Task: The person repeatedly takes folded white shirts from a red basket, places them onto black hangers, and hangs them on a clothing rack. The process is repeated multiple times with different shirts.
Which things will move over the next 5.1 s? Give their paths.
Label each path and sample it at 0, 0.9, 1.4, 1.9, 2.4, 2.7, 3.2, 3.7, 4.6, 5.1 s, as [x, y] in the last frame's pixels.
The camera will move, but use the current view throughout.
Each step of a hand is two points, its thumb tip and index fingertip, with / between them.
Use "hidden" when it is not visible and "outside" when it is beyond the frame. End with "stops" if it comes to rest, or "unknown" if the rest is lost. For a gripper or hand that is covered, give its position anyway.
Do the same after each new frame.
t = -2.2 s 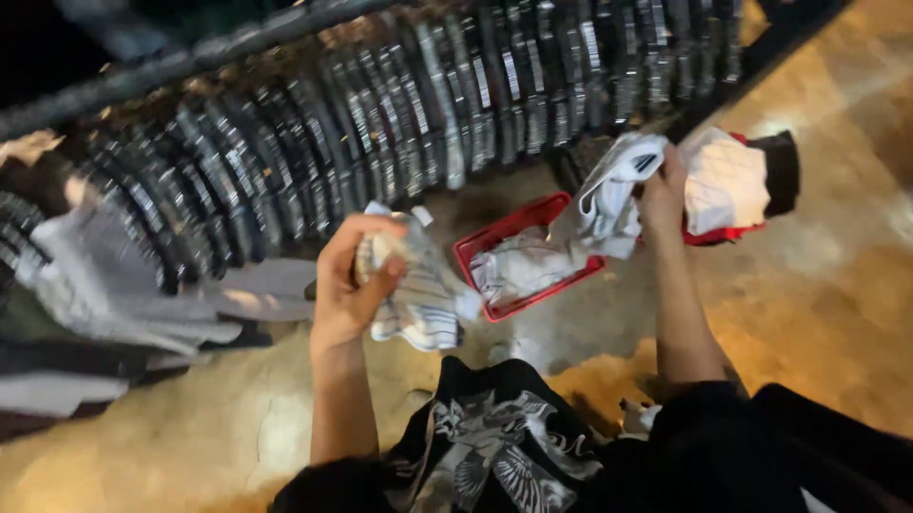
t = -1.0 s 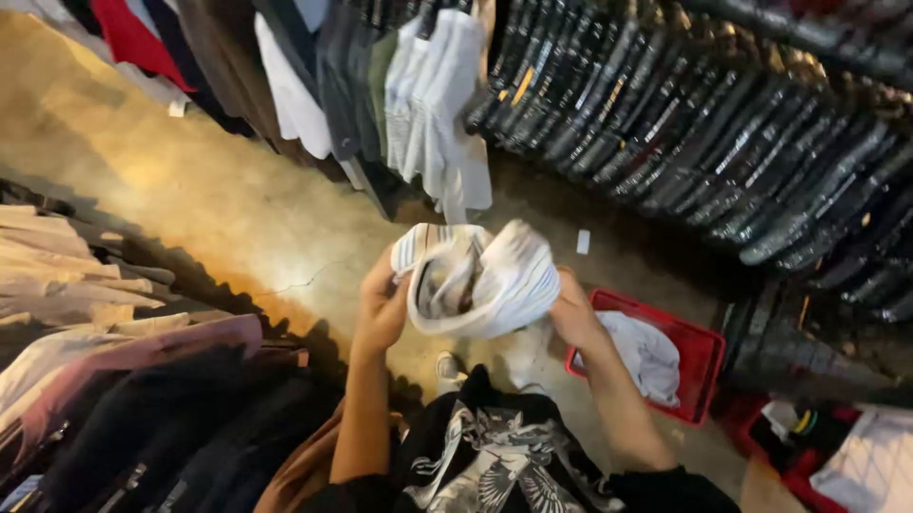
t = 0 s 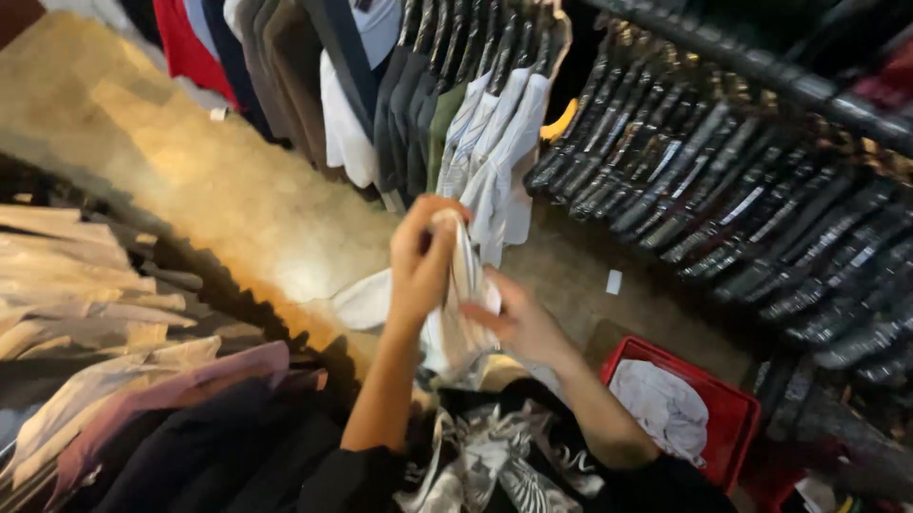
white striped shirt: [454, 306] [332, 228] [386, 213] [386, 287] [404, 283] [409, 270] [391, 245] [363, 226] [367, 293] [348, 305]
black hanger: hidden hidden hidden [596, 145] [603, 139] [592, 128] [631, 131] [566, 283] [409, 236] [384, 226]
left hand: [456, 225]/[468, 223] [377, 263]/[306, 251] [317, 261]/[316, 258] [354, 256]/[354, 265] [371, 266]/[372, 270] [378, 266]/[379, 270] [352, 225]/[345, 213] [323, 204]/[324, 196] [362, 268]/[374, 222] [355, 253]/[352, 216]
right hand: [467, 319]/[478, 277] [394, 246]/[328, 185] [456, 203]/[436, 154] [575, 169]/[618, 133] [585, 164]/[616, 116] [569, 158]/[612, 113] [626, 225]/[665, 162] [643, 360]/[626, 296] [505, 270]/[453, 233] [415, 248]/[399, 241]

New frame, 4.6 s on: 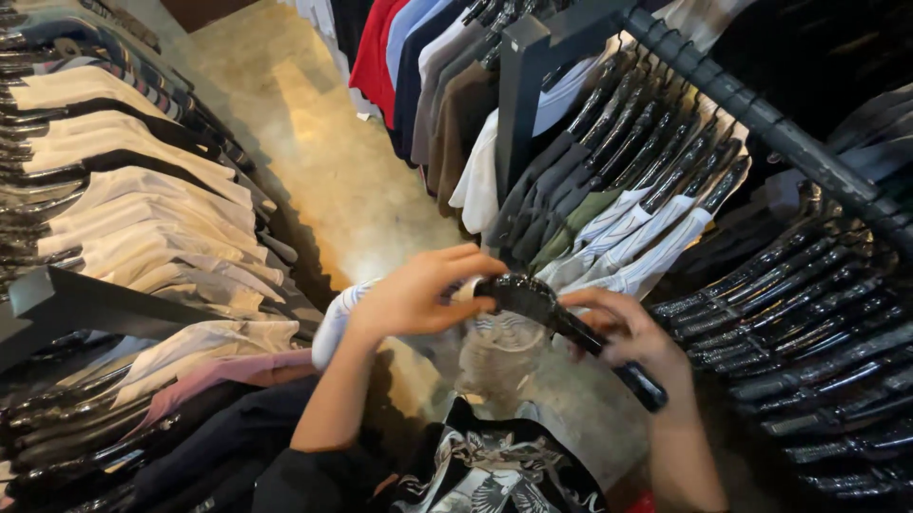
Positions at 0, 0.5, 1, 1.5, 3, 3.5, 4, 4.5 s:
white striped shirt: [478, 349] [436, 332] [477, 318] [514, 338] [634, 395] [611, 326] [619, 268] [628, 262]
black hanger: [525, 296] [514, 289] [487, 276] [517, 275] [694, 466] [708, 266] [708, 215] [705, 198]
left hand: [480, 322]/[508, 284] [477, 304]/[487, 268] [444, 298]/[451, 266] [487, 270]/[490, 239] [655, 335]/[689, 321] [615, 250]/[617, 242] [609, 300]/[622, 258] [601, 285]/[614, 248]
right hand: [602, 359]/[559, 299] [508, 292]/[494, 277] [636, 298]/[633, 291] [642, 354]/[662, 344] [662, 486]/[707, 495] [675, 268]/[703, 279] [689, 222]/[715, 231] [751, 168]/[796, 149]

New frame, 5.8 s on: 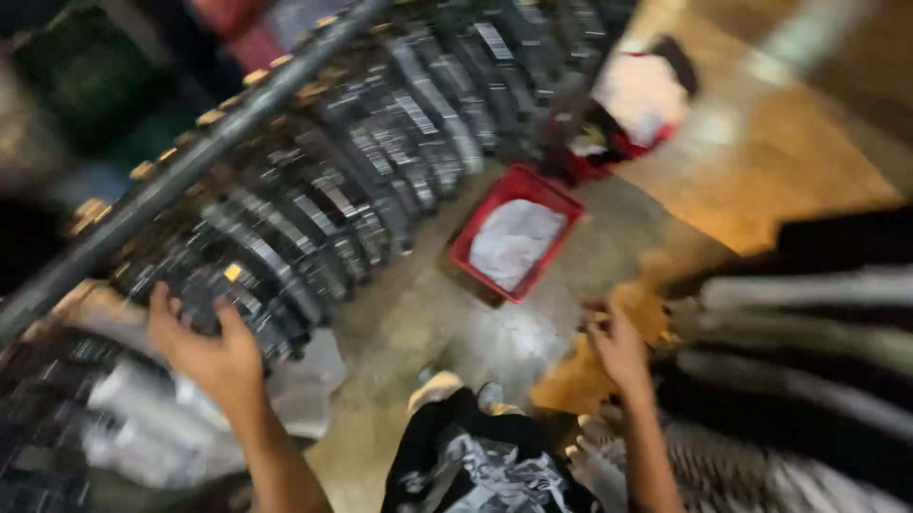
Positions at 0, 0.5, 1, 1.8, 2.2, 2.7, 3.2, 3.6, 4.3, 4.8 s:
white striped shirt: [278, 399] [301, 373] [270, 412] hidden hidden hidden hidden hidden [278, 420] [278, 420]
white striped shirt: [514, 242] [514, 242] [514, 242] [514, 242] [514, 242] [514, 242] [517, 260] [551, 247] [554, 266] [510, 319]
left hand: [233, 295]/[190, 273] [219, 307]/[165, 305] [135, 316]/[133, 286] [74, 308]/[54, 282] [283, 312]/[203, 290] [522, 306]/[523, 292] [527, 297]/[521, 280] [528, 267]/[524, 264] [522, 284]/[495, 256] [484, 392]/[482, 373]
right hand: [588, 325]/[586, 307] [522, 259]/[508, 246] [282, 184]/[262, 129] [352, 217]/[318, 164] [591, 232]/[593, 210] [566, 289]/[564, 282] [525, 308]/[526, 299] [551, 310]/[550, 295] [561, 273]/[555, 260] [501, 318]/[470, 293]

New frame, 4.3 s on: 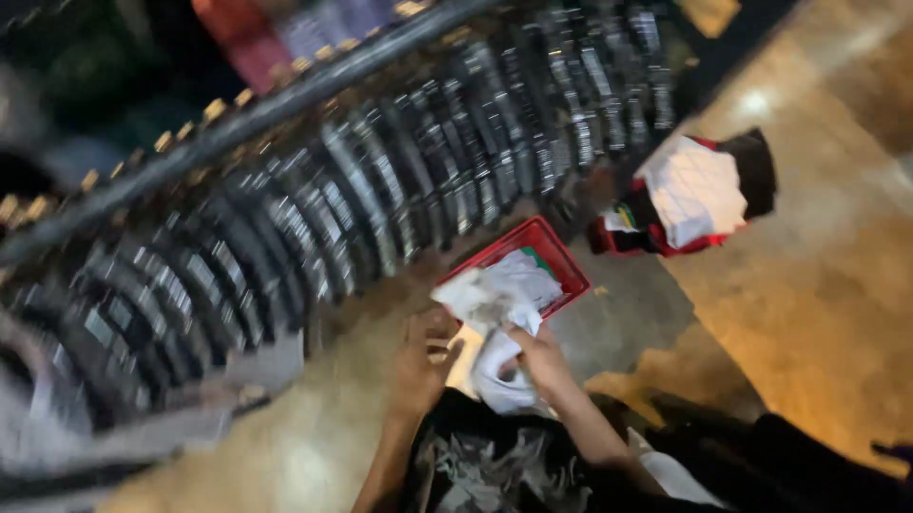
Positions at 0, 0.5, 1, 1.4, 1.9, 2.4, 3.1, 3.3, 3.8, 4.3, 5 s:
white striped shirt: [492, 335] [425, 384] outside outside outside outside outside outside outside outside outside
black hanger: hidden hidden hidden hidden [100, 445] [83, 399] outside outside outside outside outside
left hand: [456, 347]/[437, 311] [387, 454]/[389, 435] outside outside outside outside outside outside outside outside outside
right hand: [505, 336]/[505, 319] [423, 381]/[396, 351] outside/[313, 476] outside outside/[139, 509] [136, 419]/[91, 372] outside outside outside outside [237, 493]/[222, 496]

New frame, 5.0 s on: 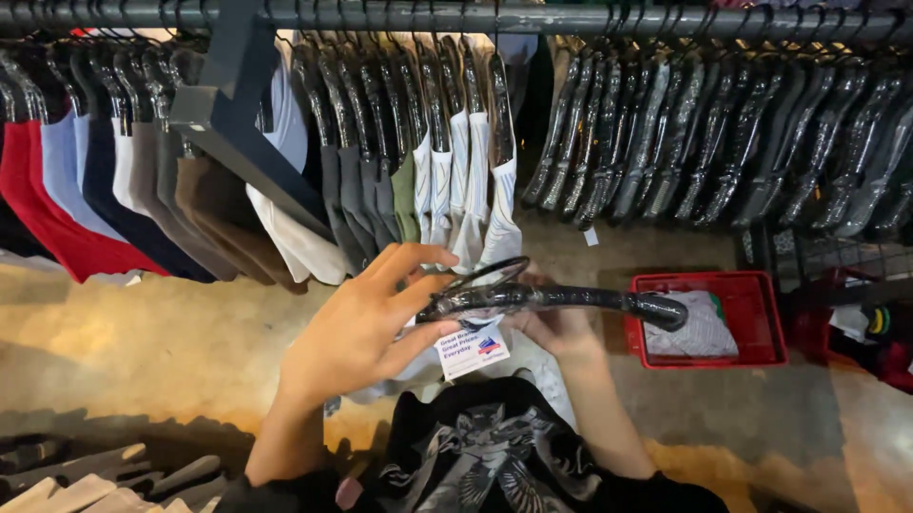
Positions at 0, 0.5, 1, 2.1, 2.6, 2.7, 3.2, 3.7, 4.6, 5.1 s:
white striped shirt: [502, 211] [502, 211] [502, 211] [502, 211] [502, 211] [502, 211] [502, 211] [502, 211] [502, 211] [468, 192]
black hanger: [501, 111] [501, 111] [501, 111] [501, 111] [501, 111] [501, 111] [501, 111] [501, 111] [501, 111] [462, 119]
white striped shirt: [456, 356] [454, 334] [476, 328] [428, 437] [569, 369] [587, 361] [647, 332] [562, 286] [467, 199] [470, 209]
black hanger: [499, 298] [447, 304] [473, 325] [472, 338] [601, 386] [624, 395] [723, 432] [586, 246] [512, 120] [496, 150]
left hand: [455, 332]/[447, 293] [401, 338]/[399, 301] [433, 352]/[434, 324] [452, 361]/[441, 338] [513, 373]/[525, 340] [472, 289]/[474, 270] [531, 201]/[519, 158] [526, 220]/[529, 198] [406, 250]/[418, 240] [172, 127]/[124, 98]
right hand: [542, 275]/[514, 273] [552, 311]/[551, 264] [600, 265]/[602, 271] [594, 271]/[576, 250] unknown

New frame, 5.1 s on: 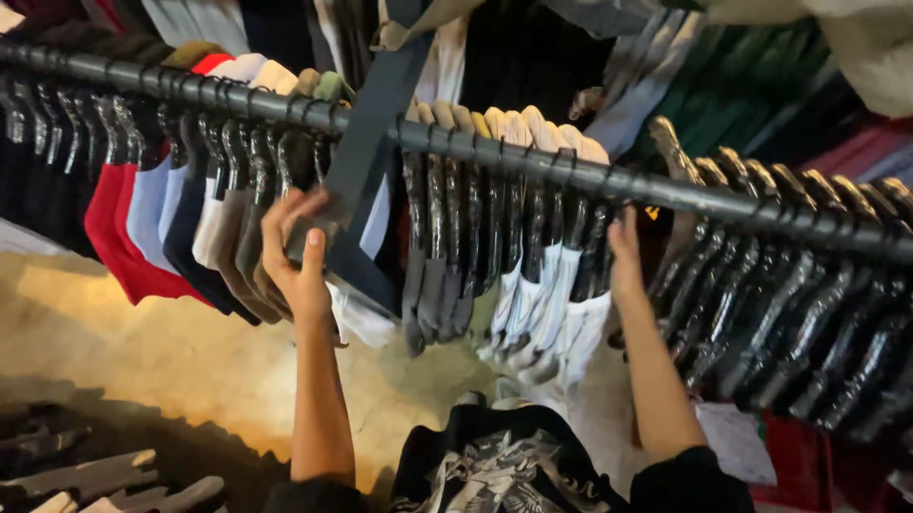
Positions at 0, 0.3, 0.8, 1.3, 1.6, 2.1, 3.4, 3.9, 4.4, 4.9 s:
white striped shirt: [568, 292] [512, 290] [520, 308] hidden hidden hidden hidden hidden hidden hidden
black hanger: [582, 228] [528, 218] [551, 226] hidden hidden hidden hidden hidden hidden hidden
white striped shirt: [582, 328] [523, 319] [549, 321] [587, 297] [634, 300] stops
black hanger: [599, 249] [538, 241] [551, 232] [564, 213] hidden hidden hidden hidden hidden hidden
white striped shirt: [730, 442] [730, 442] [730, 442] [730, 442] [730, 442] [730, 442] [730, 442] [831, 414] outside outside
bunch of gray, green and white shirts on hangers: [492, 271] [461, 263] [476, 276] [509, 266] [569, 263] stops
left hand: [323, 230]/[285, 198] [326, 241]/[322, 213] [324, 231]/[321, 203] [331, 213]/[324, 189] [470, 252]/[442, 233] [635, 402]/[641, 390] unknown
right hand: [611, 221]/[622, 198] [544, 212]/[559, 187] [561, 258]/[593, 213] [556, 308]/[597, 269] [630, 408]/[645, 381] [666, 467]/[671, 459] unknown

